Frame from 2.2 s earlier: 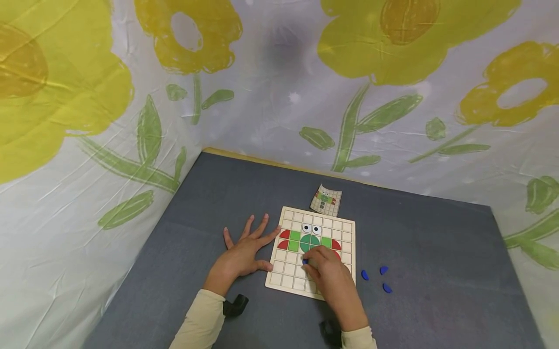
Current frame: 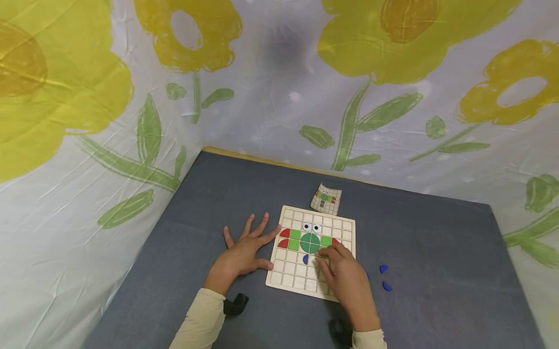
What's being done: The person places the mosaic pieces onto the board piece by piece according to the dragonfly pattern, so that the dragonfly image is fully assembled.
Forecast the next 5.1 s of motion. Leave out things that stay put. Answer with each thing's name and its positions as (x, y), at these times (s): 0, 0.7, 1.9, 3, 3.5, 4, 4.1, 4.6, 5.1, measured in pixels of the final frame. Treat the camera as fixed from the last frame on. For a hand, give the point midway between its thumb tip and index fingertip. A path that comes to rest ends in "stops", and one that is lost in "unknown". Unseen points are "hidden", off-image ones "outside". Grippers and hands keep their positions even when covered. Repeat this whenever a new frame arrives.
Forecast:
blue semicircle mosaic piece: (383, 269) (383, 269) (385, 267) (369, 262) (340, 257) (317, 259) stops
right hand: (310, 256) (361, 257) (373, 265) (364, 257) (336, 255) (313, 257) stops

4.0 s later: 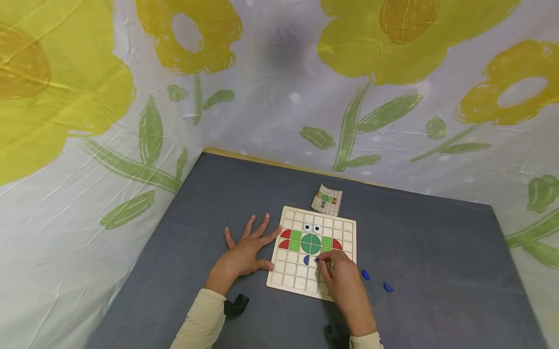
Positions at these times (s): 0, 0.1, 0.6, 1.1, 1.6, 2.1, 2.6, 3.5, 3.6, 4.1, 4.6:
right hand: (314, 258) (312, 259) (311, 257) (310, 259) (310, 260) (310, 261) (308, 260) (311, 262) (317, 261) (347, 262) (361, 271)

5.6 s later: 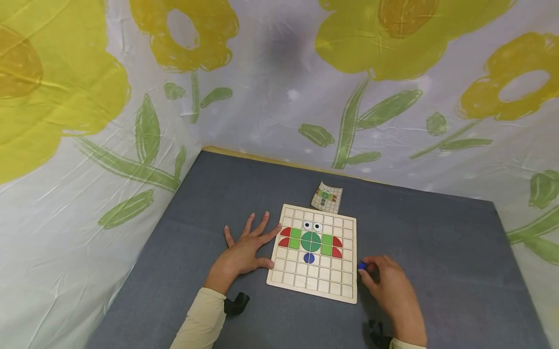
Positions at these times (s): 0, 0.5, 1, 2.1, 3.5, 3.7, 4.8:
blue semicircle mosaic piece: (362, 266) (324, 265) (304, 269) stops
right hand: (353, 265) (317, 266) (297, 268) (296, 270) (343, 264) (355, 267) (383, 277)

